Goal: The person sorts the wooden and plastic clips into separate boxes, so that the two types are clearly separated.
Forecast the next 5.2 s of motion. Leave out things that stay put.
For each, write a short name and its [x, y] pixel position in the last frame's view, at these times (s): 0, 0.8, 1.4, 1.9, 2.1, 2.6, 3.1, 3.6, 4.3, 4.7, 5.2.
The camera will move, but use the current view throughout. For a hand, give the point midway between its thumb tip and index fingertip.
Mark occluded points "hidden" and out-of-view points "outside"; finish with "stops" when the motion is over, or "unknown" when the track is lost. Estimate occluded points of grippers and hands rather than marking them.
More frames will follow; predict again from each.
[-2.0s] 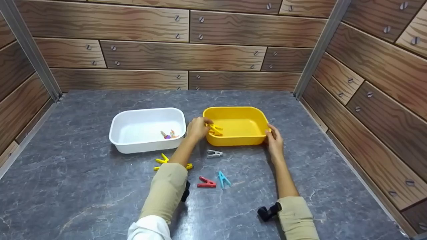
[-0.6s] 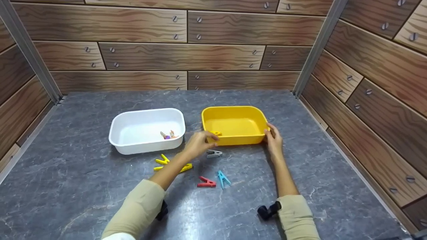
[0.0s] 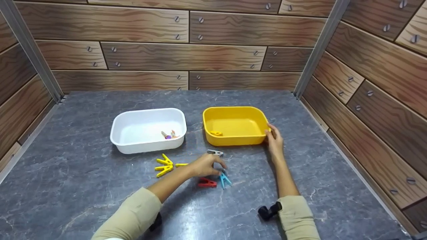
light blue plastic clip: [224, 179] [225, 179] [224, 168] [222, 143] [218, 134] [214, 123] stops
left hand: [229, 173] [228, 179] [227, 168] [225, 146] [222, 137] [218, 128] [220, 128] [220, 128] [220, 128] [221, 127] [220, 138]

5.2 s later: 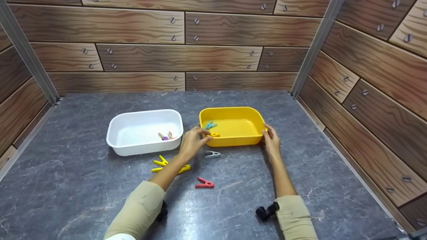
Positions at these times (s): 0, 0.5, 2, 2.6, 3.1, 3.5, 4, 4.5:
grey plastic clip: [213, 154] [213, 154] [213, 154] [214, 147] [215, 141] [216, 133] [214, 127] [214, 127]
left hand: [217, 139] [217, 153] [216, 156] [217, 150] [217, 144] [219, 136] [218, 130] [219, 130]

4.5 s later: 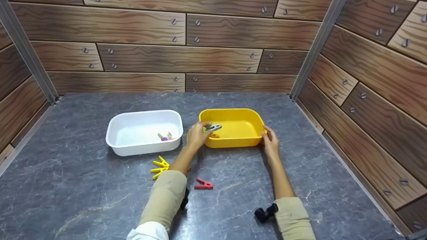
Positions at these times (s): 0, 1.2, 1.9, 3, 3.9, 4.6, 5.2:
red plastic clip: [204, 185] [204, 185] [204, 185] [204, 185] [207, 178] [214, 155] [217, 144]
left hand: [218, 131] [218, 132] [218, 151] [208, 186] [210, 178] [218, 158] [220, 147]

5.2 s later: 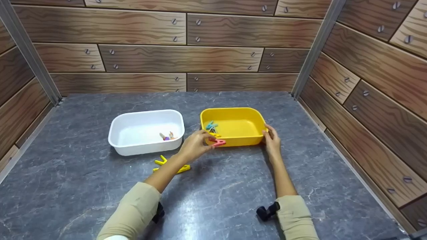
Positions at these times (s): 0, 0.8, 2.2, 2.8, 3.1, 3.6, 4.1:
red plastic clip: [218, 143] [219, 129] [227, 133] stops
left hand: [222, 146] [224, 133] [226, 132] [222, 132] [217, 135] [205, 149] [190, 163]

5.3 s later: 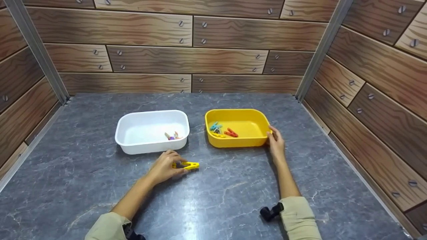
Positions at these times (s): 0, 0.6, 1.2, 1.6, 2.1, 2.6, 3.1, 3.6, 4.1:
yellow plastic clip: [191, 165] [199, 162] [208, 154] [213, 148] [216, 140] [219, 136] [222, 130] [225, 129] [226, 128]
left hand: [195, 168] [202, 164] [210, 157] [215, 151] [217, 144] [221, 139] [224, 134] [228, 133] [229, 133]

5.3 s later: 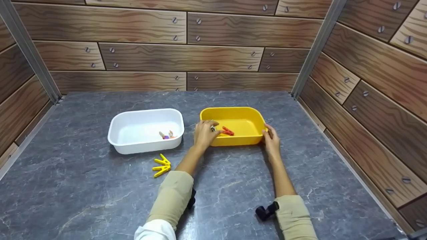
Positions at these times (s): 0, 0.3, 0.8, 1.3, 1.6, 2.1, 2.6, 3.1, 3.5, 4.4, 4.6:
yellow plastic clip: [161, 170] [161, 170] [161, 170] [161, 170] [161, 170] [161, 170] [161, 170] [162, 170] [164, 169] [176, 162] [180, 159]
left hand: [226, 131] [226, 132] [215, 135] [179, 150] [169, 163] [169, 170] [166, 172] [165, 171] [166, 172] [179, 164] [183, 161]

